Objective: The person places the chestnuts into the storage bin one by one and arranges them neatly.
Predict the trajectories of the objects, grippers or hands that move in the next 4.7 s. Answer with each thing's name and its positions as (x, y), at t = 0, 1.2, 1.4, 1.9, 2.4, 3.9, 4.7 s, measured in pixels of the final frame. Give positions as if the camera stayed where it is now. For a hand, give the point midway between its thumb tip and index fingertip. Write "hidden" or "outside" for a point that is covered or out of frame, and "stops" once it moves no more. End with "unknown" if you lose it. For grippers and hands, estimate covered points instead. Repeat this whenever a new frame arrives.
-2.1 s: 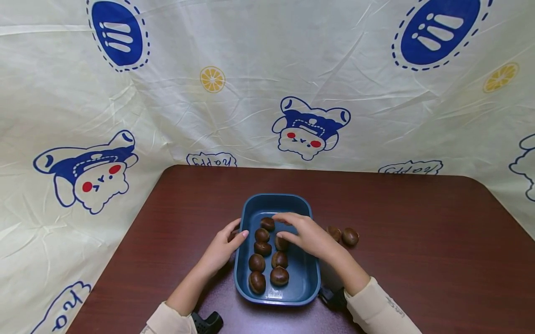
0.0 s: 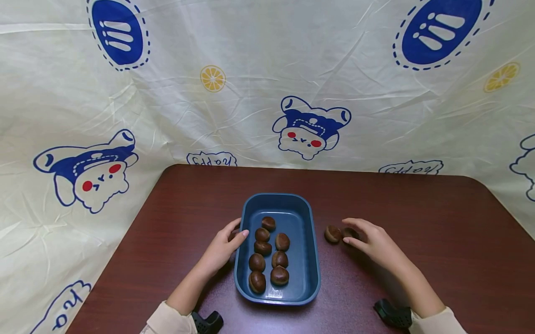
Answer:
brown chestnut: (349, 235) (348, 227) (343, 222) (320, 213) (296, 215) (281, 224) (281, 227)
right hand: (352, 229) (352, 225) (347, 221) (323, 213) (300, 216) (286, 226) (287, 217)

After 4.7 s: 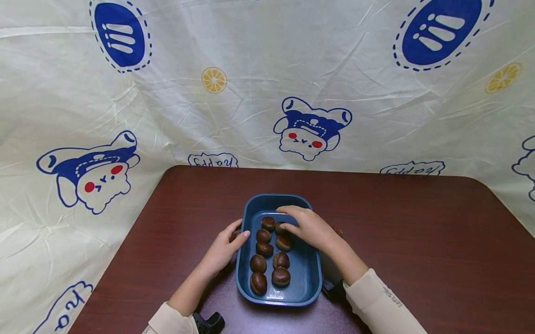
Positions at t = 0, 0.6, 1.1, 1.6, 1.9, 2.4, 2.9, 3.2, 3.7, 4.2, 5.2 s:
brown chestnut: (338, 232) (338, 232) (338, 232) (338, 232) (336, 235) (336, 234) (334, 222) (328, 214) (306, 207) (286, 208) (282, 214)
right hand: (288, 218) (311, 213) (327, 217) (335, 229) (336, 234) (337, 233) (335, 221) (328, 213) (307, 207) (288, 210) (284, 213)

